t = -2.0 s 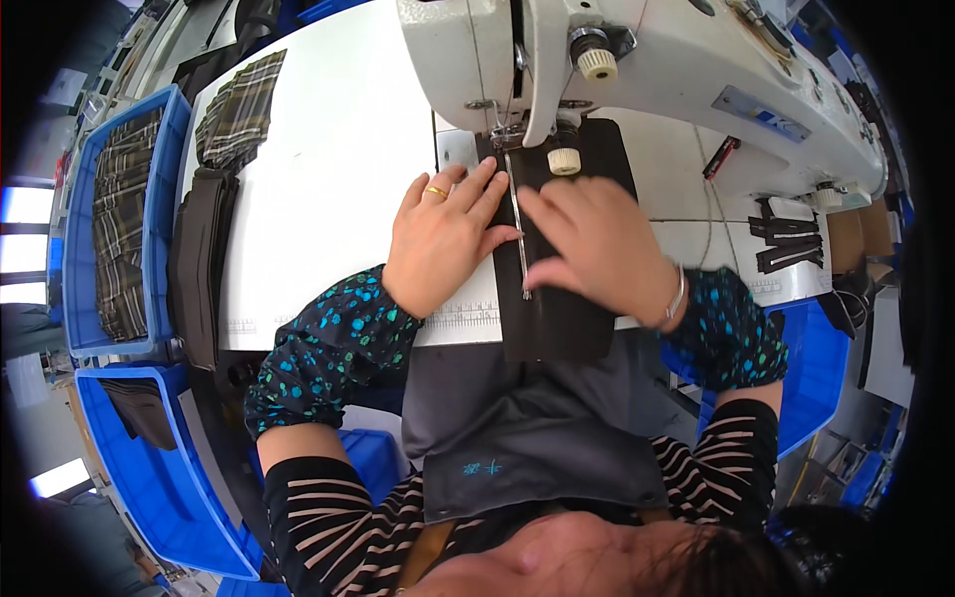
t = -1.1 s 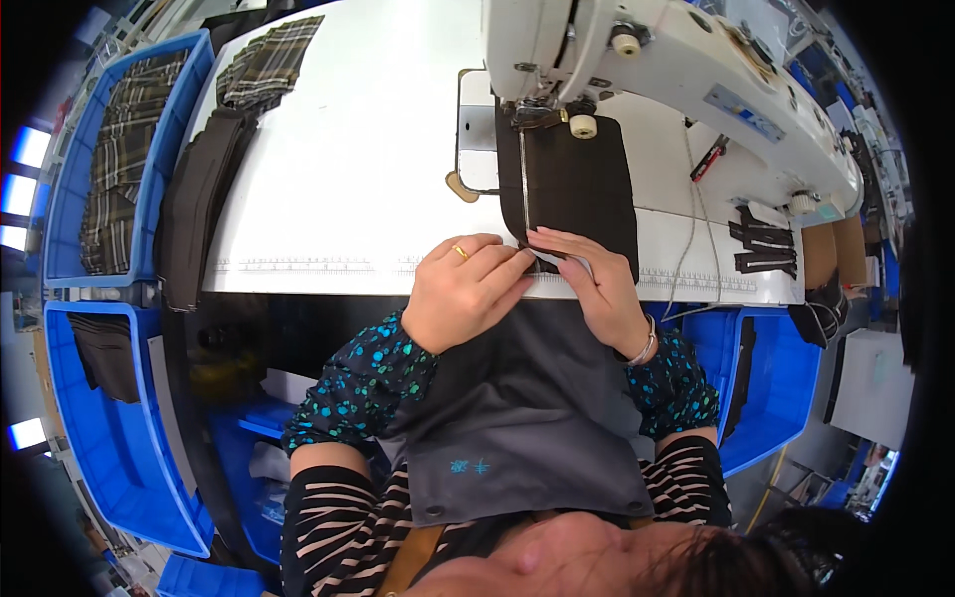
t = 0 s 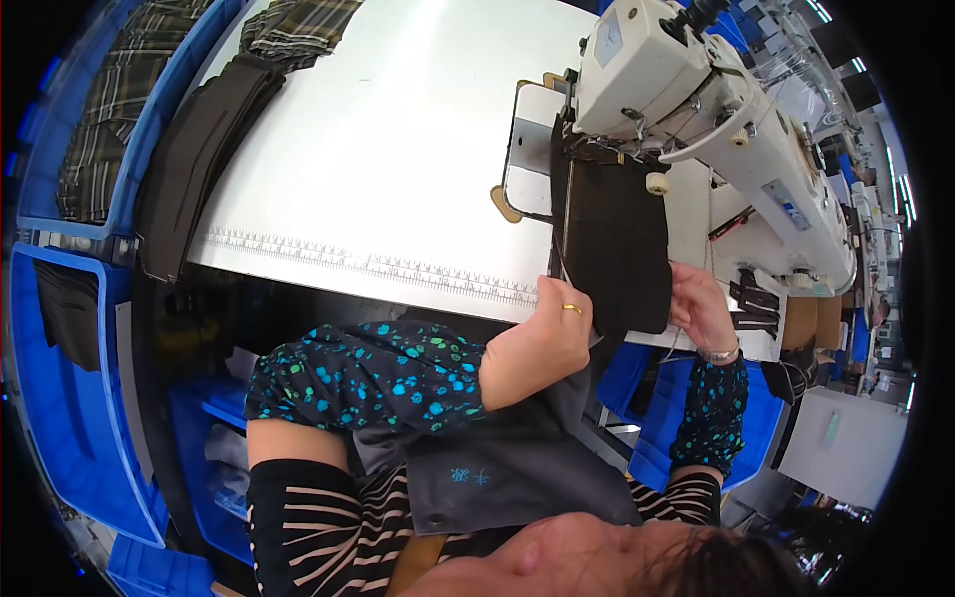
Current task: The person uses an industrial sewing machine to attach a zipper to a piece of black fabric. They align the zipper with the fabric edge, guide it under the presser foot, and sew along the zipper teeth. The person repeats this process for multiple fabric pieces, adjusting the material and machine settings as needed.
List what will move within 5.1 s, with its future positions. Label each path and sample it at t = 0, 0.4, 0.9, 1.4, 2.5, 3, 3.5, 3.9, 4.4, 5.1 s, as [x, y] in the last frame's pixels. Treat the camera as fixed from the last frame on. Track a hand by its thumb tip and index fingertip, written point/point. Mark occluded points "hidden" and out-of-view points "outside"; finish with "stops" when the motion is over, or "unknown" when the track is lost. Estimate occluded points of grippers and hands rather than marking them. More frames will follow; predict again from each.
black fabric panel with zipper: [613, 239] [616, 243] [610, 248] [608, 245] [602, 239] [613, 236] [608, 222] [597, 217] [595, 220] [593, 229]
left hand: [553, 319]/[551, 288] [556, 321]/[552, 290] [522, 331]/[536, 297] [527, 286]/[554, 240] [555, 253]/[570, 192] [562, 277]/[567, 232] [564, 256]/[572, 214] [570, 235]/[574, 201] [575, 240]/[574, 208] [573, 253]/[579, 219]
right hand: [677, 283]/[657, 276] [633, 325]/[618, 300] [680, 306]/[682, 298] [564, 342]/[555, 301] [572, 269]/[590, 213] [577, 293]/[591, 243] [581, 274]/[590, 231] [585, 254]/[594, 218] [590, 253]/[597, 213] [594, 259]/[594, 217]

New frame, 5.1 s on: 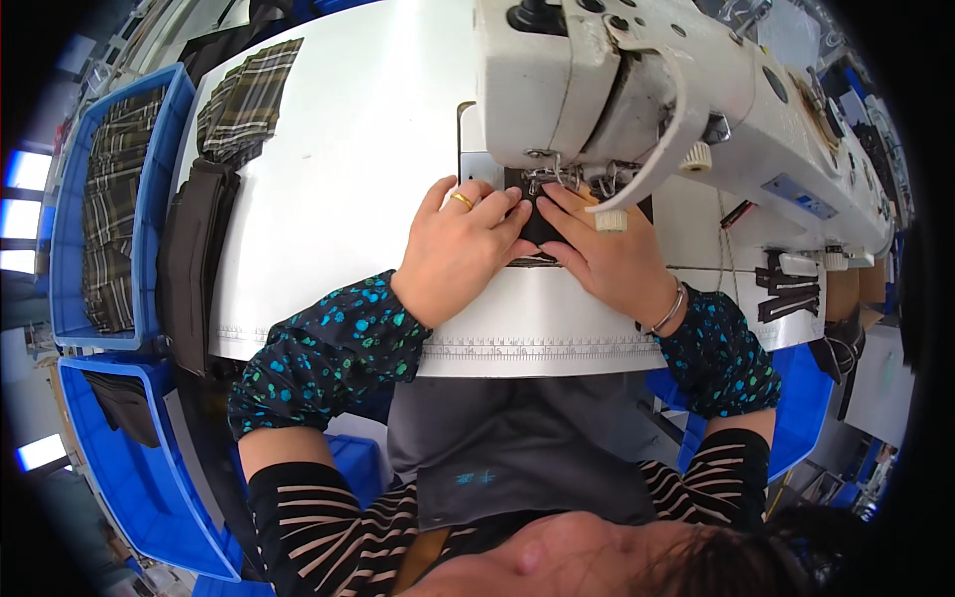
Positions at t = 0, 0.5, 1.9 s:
black fabric panel with zipper: [543, 218] [554, 217] [599, 259]
right hand: [551, 251]/[542, 205] [545, 239]/[548, 211] [539, 269]/[550, 223]

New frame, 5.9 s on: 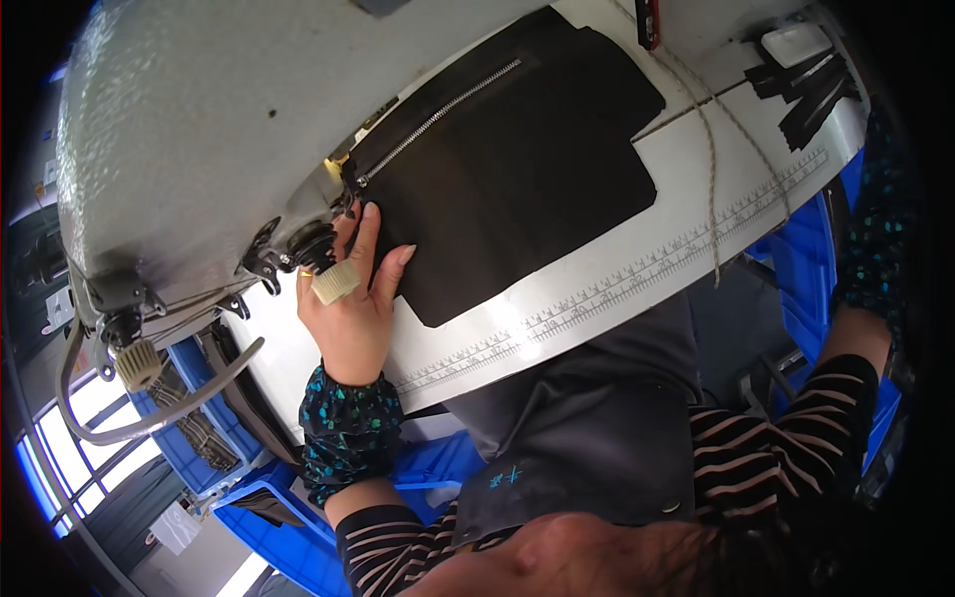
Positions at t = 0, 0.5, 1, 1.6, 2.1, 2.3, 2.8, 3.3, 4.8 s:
black fabric panel with zipper: [507, 167] [501, 165] [502, 170] [474, 192] [477, 195] [477, 194] [486, 171] [517, 208] [537, 335]
red and black thread snips: [648, 21] [648, 21] [648, 21] [648, 21] [648, 21] [648, 21] [648, 21] [648, 21] [662, 84]
left hand: [398, 247]/[368, 206] [401, 246]/[368, 209] [419, 235]/[379, 206] [422, 228]/[377, 190] [431, 233]/[386, 192] [431, 232]/[386, 191] [432, 225]/[384, 183] [456, 277]/[403, 227] [482, 355]/[411, 325]

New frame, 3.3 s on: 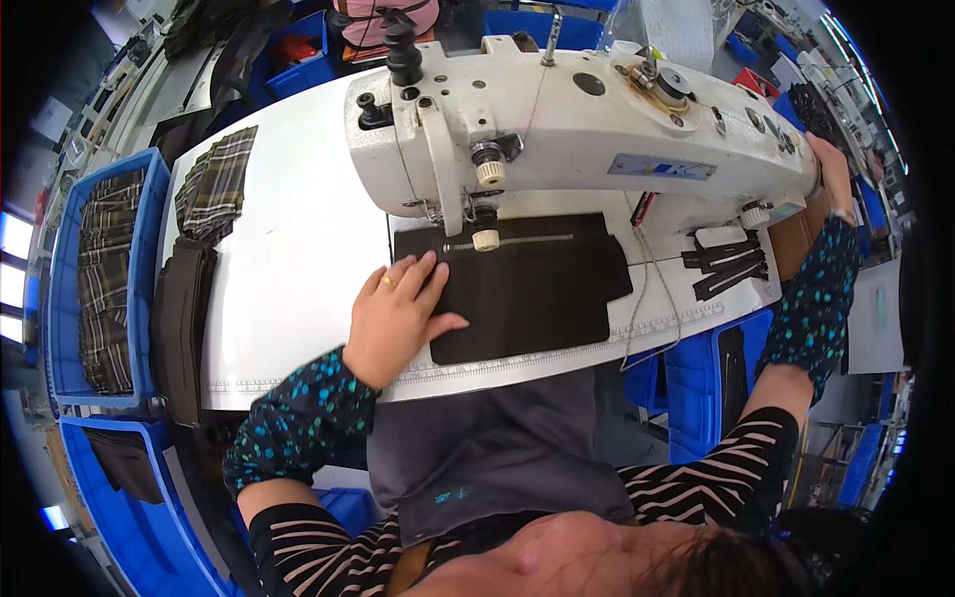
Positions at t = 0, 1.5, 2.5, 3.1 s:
black fabric panel with zipper: [522, 290] [513, 370] [491, 369] [516, 364]
red and black thread snips: [642, 207] [635, 245] [448, 296] [656, 224]
left hand: [456, 321]/[441, 268] [459, 380]/[422, 333] [470, 370]/[426, 362] [456, 376]/[417, 372]
right hand: [810, 130]/[802, 131] [639, 260]/[650, 264] [470, 303]/[471, 293] [557, 316]/[579, 282]

